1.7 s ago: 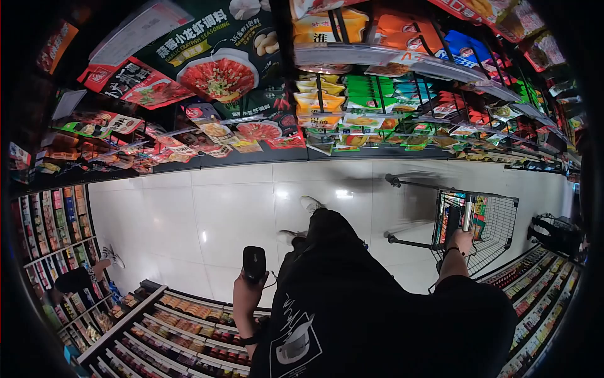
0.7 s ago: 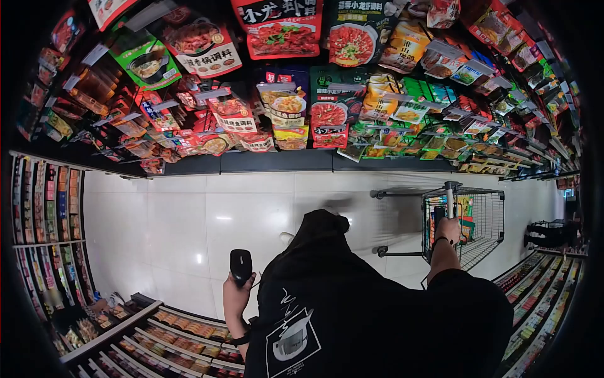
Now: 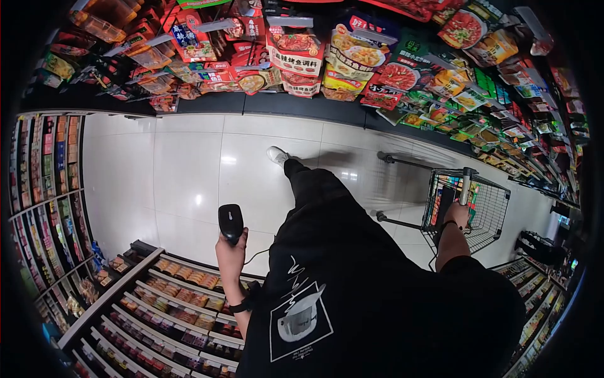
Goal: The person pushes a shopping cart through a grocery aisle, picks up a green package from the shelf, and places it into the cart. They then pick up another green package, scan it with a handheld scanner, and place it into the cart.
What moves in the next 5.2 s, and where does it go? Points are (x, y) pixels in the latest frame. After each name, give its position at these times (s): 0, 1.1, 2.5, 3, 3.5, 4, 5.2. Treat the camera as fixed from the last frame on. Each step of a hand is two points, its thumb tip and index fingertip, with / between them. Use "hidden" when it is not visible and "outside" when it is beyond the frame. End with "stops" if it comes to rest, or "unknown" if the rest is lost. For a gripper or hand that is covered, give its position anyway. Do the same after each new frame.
wire shopping cart: (466, 210) (437, 184) (410, 189) (409, 191) (408, 191) (407, 192) (434, 195)
black mouse-shaped handheld device: (230, 222) (171, 164) (137, 175) (132, 191) (128, 200) (128, 202) (175, 151)
left hand: (245, 230)/(239, 232) (180, 172)/(177, 175) (144, 185)/(141, 186) (140, 200)/(137, 201) (136, 208)/(133, 209) (136, 209)/(133, 211) (181, 165)/(175, 163)
right hand: (459, 203)/(461, 209) (432, 177)/(436, 187) (405, 186)/(410, 191) (405, 185)/(412, 190) (406, 184)/(413, 190) (407, 183)/(414, 190) (407, 176)/(414, 181)

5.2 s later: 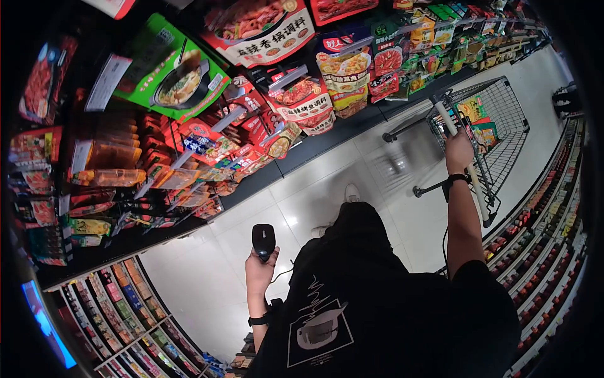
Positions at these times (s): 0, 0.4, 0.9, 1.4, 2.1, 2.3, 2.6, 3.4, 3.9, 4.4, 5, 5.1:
wire shopping cart: (479, 134) (477, 137) (475, 134) (470, 138) (463, 145) (461, 147) (458, 153) (441, 163) (428, 172) (404, 184) (369, 199) (366, 202)
black mouse-shaped handheld device: (263, 241) (297, 206) (317, 189) (308, 198) (242, 293) (235, 304) (230, 314) (189, 298) (174, 288) (164, 289) (153, 290) (151, 287)
left hand: (276, 249)/(269, 250) (309, 218)/(298, 218) (324, 205)/(314, 200) (318, 214)/(305, 202) (252, 298)/(248, 298) (243, 308)/(242, 308) (237, 319)/(236, 317) (193, 302)/(192, 301) (178, 293)/(179, 291) (167, 295)/(167, 292) (156, 295)/(157, 293) (155, 292)/(156, 291)
right hand: (452, 135)/(458, 135) (453, 137)/(458, 135) (456, 140)/(458, 140) (450, 160)/(453, 157) (416, 209)/(423, 207) (409, 217)/(415, 217) (409, 222)/(413, 218) (373, 244)/(385, 233) (349, 250)/(364, 238) (318, 267)/(318, 262) (246, 270)/(251, 265) (213, 250)/(218, 249)

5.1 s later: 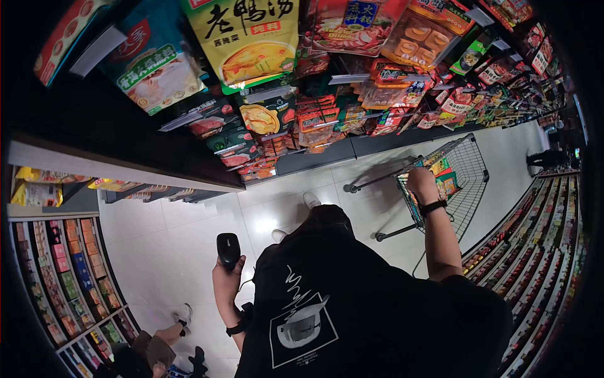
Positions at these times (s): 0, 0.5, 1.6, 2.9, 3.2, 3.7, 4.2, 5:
black mouse-shaped handheld device: (227, 249) (242, 249) (263, 260) (258, 262) (273, 245) (320, 241) (398, 219) (428, 217)
orange and clear seasoning packet: (319, 132) (319, 132) (316, 129) (345, 200) (381, 212) (494, 224) (507, 222) (456, 190)
left hand: (243, 258)/(233, 258) (260, 257)/(247, 257) (282, 265)/(269, 267) (271, 274)/(260, 268) (281, 261)/(270, 253) (324, 259)/(314, 248) (401, 235)/(394, 230) (430, 232)/(424, 224)
right hand: (411, 180)/(413, 181) (337, 127)/(342, 127) (329, 128)/(327, 122) (351, 202)/(353, 199) (395, 215)/(394, 209) (493, 247)/(499, 238) (504, 237)/(507, 230) (454, 191)/(453, 189)

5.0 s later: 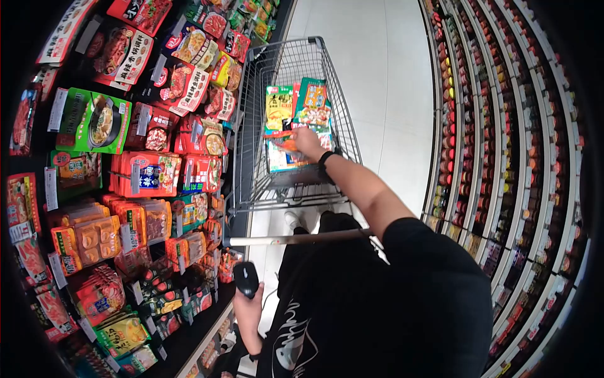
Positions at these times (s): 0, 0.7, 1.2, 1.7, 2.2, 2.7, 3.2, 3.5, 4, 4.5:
wire shopping cart: (294, 132) (294, 132) (293, 130) (301, 104) (317, 82) (323, 63) (328, 42) (330, 34) (335, 25) (338, 15)
black mouse-shaped handheld device: (246, 279) (244, 281) (228, 281) (214, 286) (206, 295) (205, 283) (226, 228) (250, 191) (266, 144) (256, 77)
orange and clear seasoning packet: (284, 142) (340, 14) stops
left hand: (261, 285)/(252, 284) (259, 287)/(252, 287) (242, 288)/(232, 284) (226, 293)/(218, 288) (216, 302)/(211, 297) (215, 291)/(209, 285) (238, 238)/(230, 231) (263, 202)/(252, 198) (278, 155)/(268, 152) (262, 85)/(257, 87)
right hand: (291, 136)/(291, 132) (259, 250)/(247, 230) (258, 240)/(236, 227) (255, 208)/(246, 191) (285, 156)/(290, 142) (303, 116)/(312, 114) (316, 81)/(322, 81) (325, 65)/(331, 63) (339, 44)/(342, 45) (345, 32)/(351, 32)

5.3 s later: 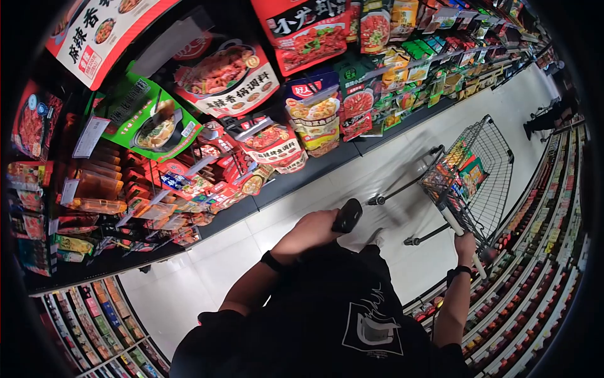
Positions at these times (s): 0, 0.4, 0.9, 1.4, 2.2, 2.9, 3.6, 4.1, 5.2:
wire shopping cart: (468, 180) (483, 178) (493, 178) (496, 177) (499, 173) (501, 172) (502, 151) (505, 143) (514, 142)
black mouse-shaped handheld device: (347, 216) (393, 197) (414, 187) (415, 178) (442, 183) (460, 211) (448, 153) (445, 139) (446, 180)
left hand: (343, 232)/(340, 222) (397, 216)/(386, 203) (420, 203)/(411, 192) (421, 193)/(410, 186) (445, 199)/(438, 185) (462, 227)/(453, 218) (454, 166)/(444, 160) (452, 152)/(441, 146) (458, 186)/(446, 186)
right hand: (458, 233)/(461, 236) (470, 225)/(474, 224) (486, 215)/(486, 215) (489, 206)/(489, 207) (489, 208)/(488, 208) (492, 199)/(492, 200) (501, 182)/(505, 183) (504, 172)/(510, 171) (422, 74)/(421, 71)

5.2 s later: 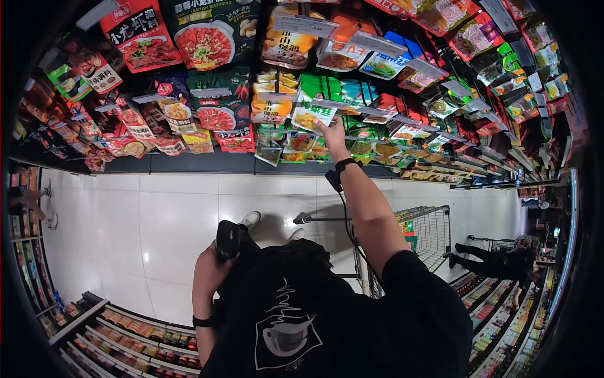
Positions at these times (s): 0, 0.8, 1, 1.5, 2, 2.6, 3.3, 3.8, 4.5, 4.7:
wire shopping cart: (417, 241) (417, 241) (417, 241) (417, 241) (417, 241) (417, 241) (417, 241) (410, 251) (417, 249) (417, 248)
black mouse-shaped handheld device: (227, 240) (229, 237) (233, 237) (238, 230) (250, 226) (291, 224) (313, 240) (279, 239) (290, 227) (294, 220)
green and white pickle packet: (313, 115) (315, 114) (317, 114) (313, 120) (324, 151) (411, 240) (401, 234) stops
left hand: (237, 255)/(226, 245) (237, 252)/(228, 245) (239, 255)/(231, 245) (244, 249)/(237, 239) (256, 245)/(246, 233) (290, 244)/(285, 232) (317, 257)/(311, 241) (284, 260)/(275, 243) (288, 246)/(283, 230) (292, 240)/(290, 224)
right hand: (314, 119)/(324, 116) (313, 123)/(323, 122) (316, 122)/(324, 124) (313, 126)/(317, 118) (328, 160)/(322, 151) (413, 244)/(411, 241) (396, 234)/(394, 241) (350, 248)/(356, 252) (377, 235)/(386, 231) (384, 251)/(390, 251)

